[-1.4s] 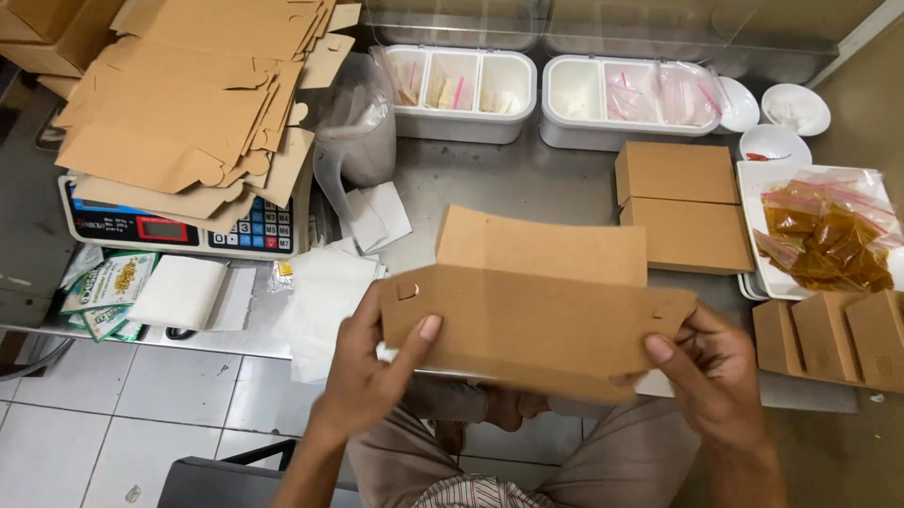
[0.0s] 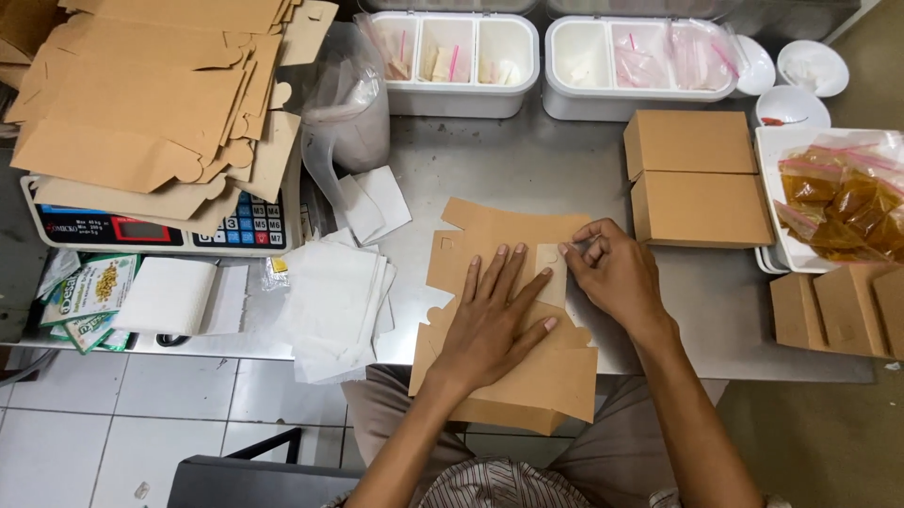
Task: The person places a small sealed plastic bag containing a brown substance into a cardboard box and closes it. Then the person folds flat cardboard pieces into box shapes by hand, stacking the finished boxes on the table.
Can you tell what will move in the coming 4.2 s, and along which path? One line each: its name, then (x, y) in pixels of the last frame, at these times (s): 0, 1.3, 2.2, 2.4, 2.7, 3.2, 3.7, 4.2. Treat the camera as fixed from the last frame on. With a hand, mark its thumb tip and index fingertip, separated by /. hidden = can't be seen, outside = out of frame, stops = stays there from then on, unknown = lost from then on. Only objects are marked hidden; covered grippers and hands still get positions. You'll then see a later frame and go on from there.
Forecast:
flat brown cardboard box blank: (508, 316) (507, 321) (508, 324) (513, 321) (512, 321) (530, 324) (564, 311) (562, 308)
left hand: (558, 322)/(552, 275) (554, 324)/(549, 276) (554, 330)/(550, 276) (525, 295)/(505, 238) (473, 289)/(441, 240) (506, 309)/(492, 261) (474, 257)/(481, 233) (504, 299)/(493, 233)
right hand: (571, 250)/(578, 243) (565, 297)/(572, 256) (555, 300)/(560, 261) (559, 301)/(545, 276) (556, 304)/(531, 264) (550, 280)/(541, 264) (512, 271)/(536, 224) (513, 269)/(534, 220)

